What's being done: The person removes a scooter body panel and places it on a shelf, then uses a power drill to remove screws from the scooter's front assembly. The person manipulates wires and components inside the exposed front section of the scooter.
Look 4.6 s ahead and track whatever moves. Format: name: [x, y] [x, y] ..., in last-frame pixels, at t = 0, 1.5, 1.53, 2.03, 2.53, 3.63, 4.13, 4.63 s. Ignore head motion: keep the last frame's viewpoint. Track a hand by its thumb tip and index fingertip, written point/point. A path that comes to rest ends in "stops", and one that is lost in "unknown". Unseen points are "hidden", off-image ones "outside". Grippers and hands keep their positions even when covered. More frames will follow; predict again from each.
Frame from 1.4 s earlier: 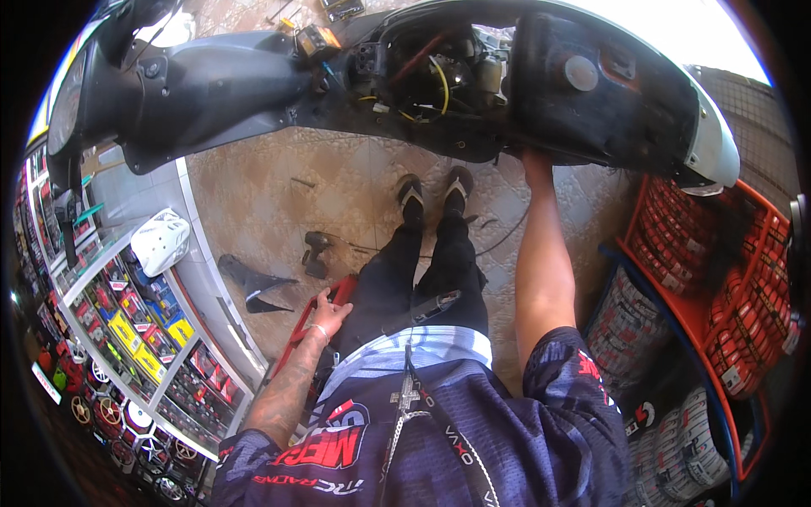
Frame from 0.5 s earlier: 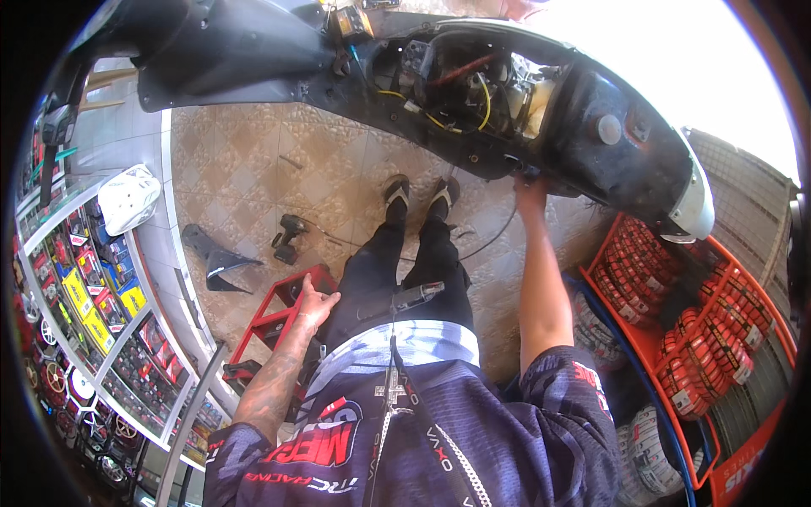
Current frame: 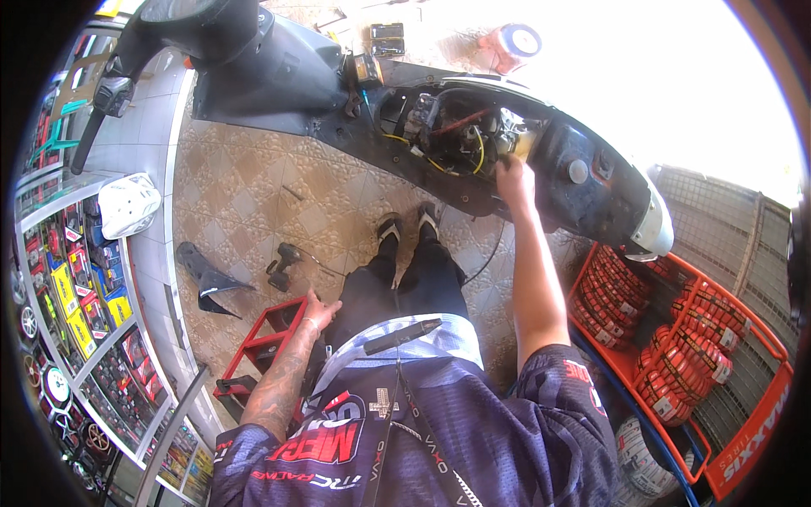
small black rubber engine part: [504, 161] hidden hidden hidden [488, 143] stops
left hand: [340, 305]/[309, 289] [362, 311]/[320, 313] [362, 312]/[319, 313] [363, 306]/[318, 307] [364, 312]/[323, 313] [362, 315]/[320, 309] [363, 315]/[321, 308] [371, 307]/[333, 310]
right hand: [497, 164]/[505, 158] [485, 144]/[490, 148] [485, 144]/[490, 149] [489, 147]/[490, 150] [486, 148]/[489, 143] [484, 154]/[493, 147] stops

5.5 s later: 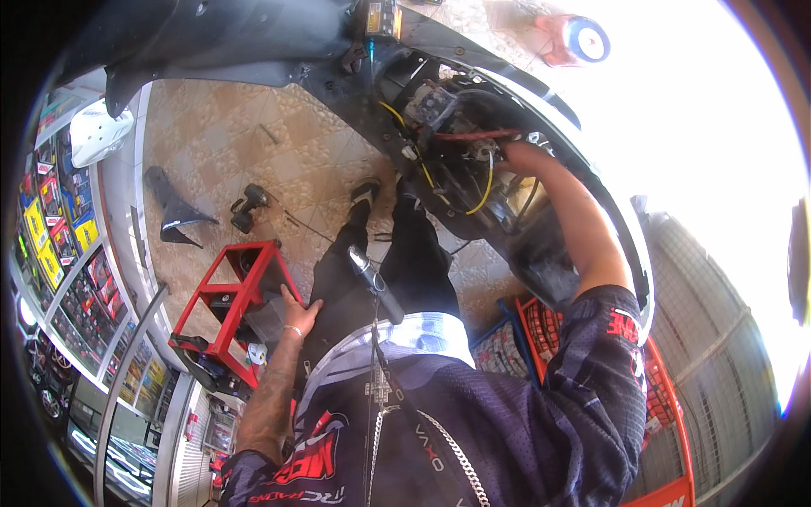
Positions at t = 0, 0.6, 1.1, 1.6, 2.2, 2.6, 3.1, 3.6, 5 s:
small black rubber engine part: [499, 153] [498, 158] [509, 155] [516, 159] [513, 161] [521, 163] [498, 198] [474, 206] [442, 171]
right hand: [492, 170]/[503, 159] [496, 170]/[505, 164] [514, 162]/[514, 153] [518, 168]/[520, 155] [512, 170]/[516, 154] [516, 170]/[527, 157] [488, 204]/[493, 188] [463, 213]/[473, 200] outside

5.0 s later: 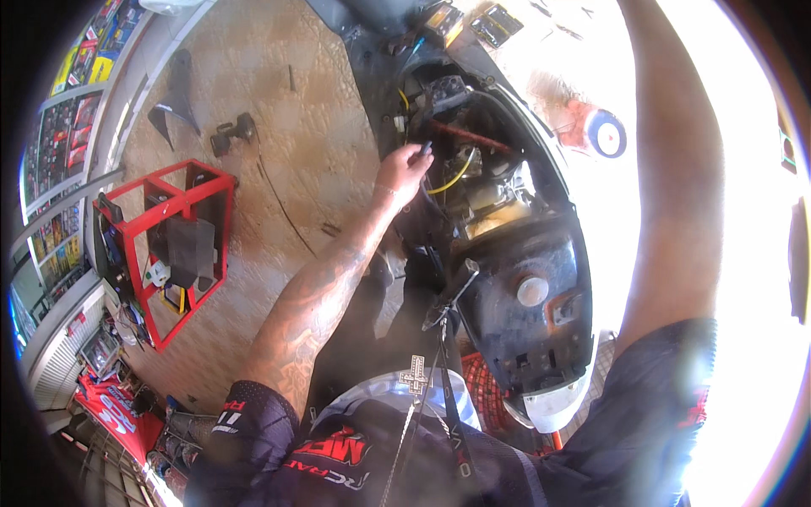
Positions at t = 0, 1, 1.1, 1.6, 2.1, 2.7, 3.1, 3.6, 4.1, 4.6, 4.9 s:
small black rubber engine part: [422, 152] [422, 159] [423, 158] [420, 165] [420, 182] [413, 176] [422, 178] [415, 176] stops
left hand: [431, 158]/[429, 154] [434, 164]/[425, 163] [435, 165]/[428, 163] [433, 165]/[427, 166] [432, 186]/[422, 184] [426, 178]/[421, 179] [432, 183]/[427, 181] [430, 176]/[423, 177] stops

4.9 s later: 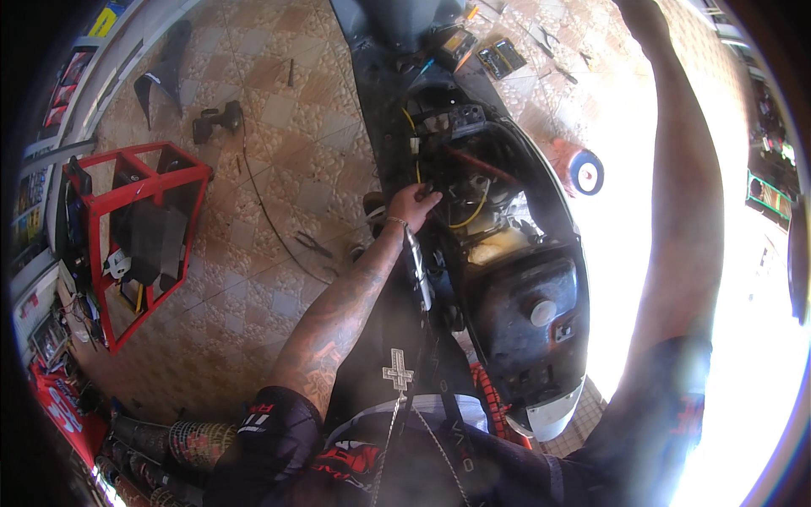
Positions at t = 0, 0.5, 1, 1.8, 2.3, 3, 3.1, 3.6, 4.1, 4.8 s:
small black rubber engine part: [424, 191] [425, 191] [425, 193] [419, 194] [425, 188] [421, 183] [408, 175] hidden hidden hidden
left hand: [442, 193]/[434, 193] [443, 194]/[435, 192] [442, 197]/[432, 193] [435, 199]/[426, 198] [438, 198]/[427, 193] [427, 200]/[420, 180] [417, 194]/[406, 169] [310, 184]/[288, 151] [278, 224]/[255, 197] [271, 224]/[249, 194]
right hand: outside/[623, 6] outside/[627, 7] outside/[624, 8] outside [443, 246]/[455, 243] [444, 219]/[455, 218] [448, 222]/[460, 218] [474, 202]/[475, 205] [476, 195]/[472, 198] [475, 181]/[469, 191]

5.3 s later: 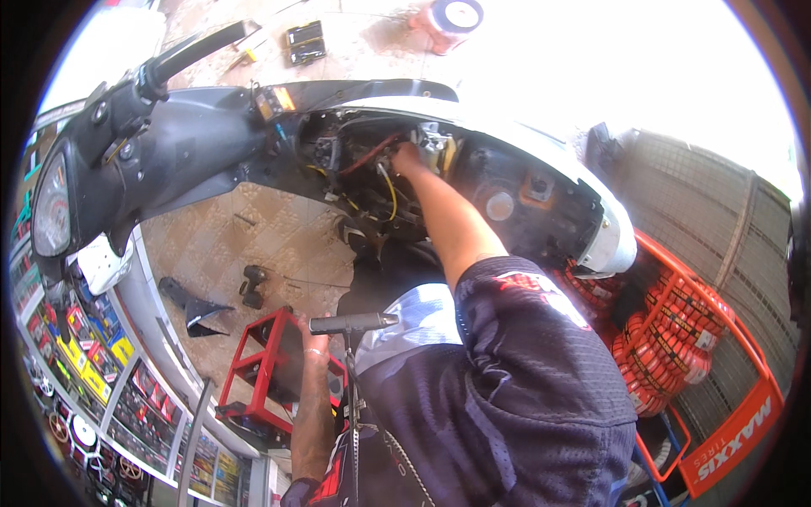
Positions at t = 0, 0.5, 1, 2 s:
left hand: [328, 317]/[305, 312] [334, 314]/[312, 313] [338, 313]/[316, 314] [350, 297]/[325, 300]
right hand: [387, 154]/[395, 152] [399, 158]/[405, 152] [407, 157]/[417, 150] [395, 150]/[392, 145]

